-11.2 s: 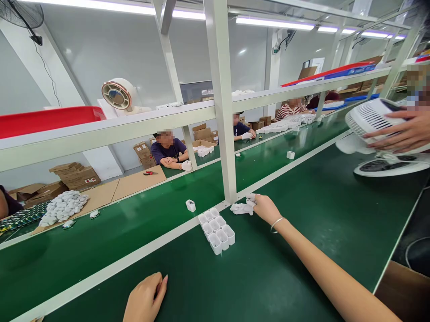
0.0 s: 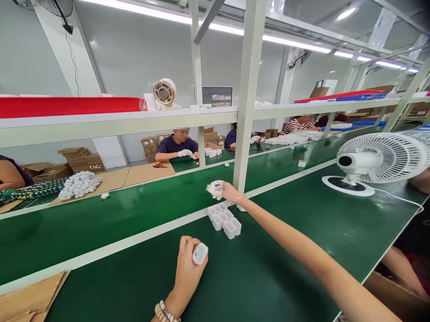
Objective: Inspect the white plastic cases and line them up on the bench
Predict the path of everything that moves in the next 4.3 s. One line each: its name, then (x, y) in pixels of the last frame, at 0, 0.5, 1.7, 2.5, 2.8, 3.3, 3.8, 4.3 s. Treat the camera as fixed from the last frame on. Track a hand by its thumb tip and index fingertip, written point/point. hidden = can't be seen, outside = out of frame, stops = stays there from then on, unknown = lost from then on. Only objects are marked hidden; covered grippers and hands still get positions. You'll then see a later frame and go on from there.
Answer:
white plastic case: (200, 254) (201, 261) (205, 269) (206, 270) (205, 269) (207, 274) stops
white-topped circuit module: (213, 189) (219, 244) (219, 250) (215, 252) (214, 254) stops
left hand: (205, 250)/(203, 247) (205, 257)/(205, 249) (204, 263)/(208, 257) (206, 263)/(209, 259) (207, 264)/(209, 259) (216, 273)/(214, 265) (213, 271)/(214, 264) (214, 268)/(211, 265)
right hand: (211, 194)/(212, 189) (223, 268)/(213, 245) (222, 273)/(213, 251) (219, 275)/(215, 258) (217, 273)/(218, 258) (216, 280)/(211, 252) (215, 276)/(209, 252) (220, 265)/(208, 246)

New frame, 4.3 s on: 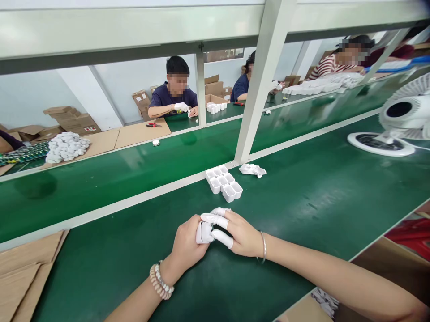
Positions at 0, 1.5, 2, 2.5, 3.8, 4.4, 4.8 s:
white plastic case: (202, 233) hidden hidden (231, 151) stops
white plastic case: (215, 185) (215, 185) (215, 185) (215, 185) (215, 185) (174, 212) (179, 220)
right hand: (215, 234)/(202, 215) (262, 173)/(265, 169) (266, 172)/(267, 166) (259, 174)/(262, 171) (260, 175)/(264, 172) (259, 172)/(262, 172) (258, 175)/(262, 177)

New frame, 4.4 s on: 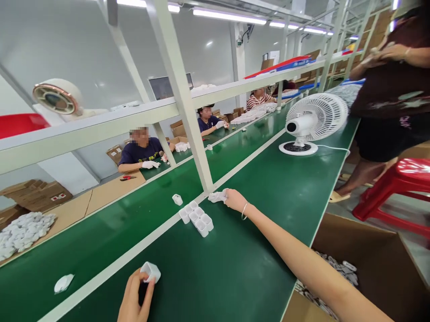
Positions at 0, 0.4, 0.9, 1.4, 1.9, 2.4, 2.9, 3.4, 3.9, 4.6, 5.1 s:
white plastic case: (150, 273) (157, 280) (158, 280) (158, 281) (157, 280) (157, 281) (157, 278) (160, 280) (158, 280) (153, 282) (149, 310)
white-topped circuit module: (64, 284) (64, 284) (64, 284) (64, 284) (64, 284) (64, 284) (64, 284) (64, 284) (111, 251) outside (133, 300)
left hand: (155, 283)/(151, 277) (159, 288)/(154, 275) (159, 288)/(154, 275) (159, 286)/(154, 275) (158, 284)/(154, 275) (158, 287)/(153, 275) (159, 290)/(152, 275) (159, 292)/(155, 276) (156, 296)/(149, 278) (151, 294)/(147, 277) (149, 299)/(148, 297)
right hand: (223, 199)/(226, 198) (224, 202)/(228, 202) (225, 201)/(227, 202) (221, 183)/(226, 193) (227, 201)/(228, 202) (224, 198)/(225, 200) (221, 195)/(228, 200) (154, 232)/(152, 223) (144, 235)/(148, 228) (162, 280)/(158, 260) (164, 297)/(153, 276)

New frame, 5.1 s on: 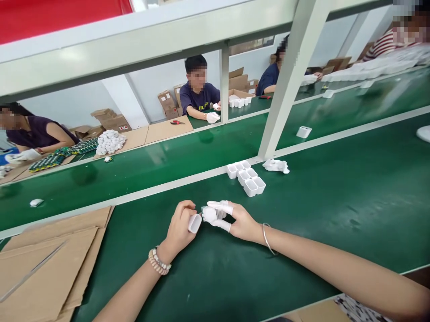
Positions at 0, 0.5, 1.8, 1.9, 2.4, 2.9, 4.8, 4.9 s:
white plastic case: (195, 224) (197, 223) (197, 222) (197, 222) (195, 223) (191, 221) hidden (215, 161)
white-topped circuit module: (209, 215) (206, 221) (204, 220) (204, 220) (202, 221) (198, 218) hidden hidden
right hand: (213, 222)/(207, 205) (210, 230)/(204, 212) (207, 230)/(204, 209) (206, 231)/(207, 213) (207, 239)/(211, 226) (211, 240)/(203, 220) (216, 230)/(215, 229) (214, 230)/(211, 227)

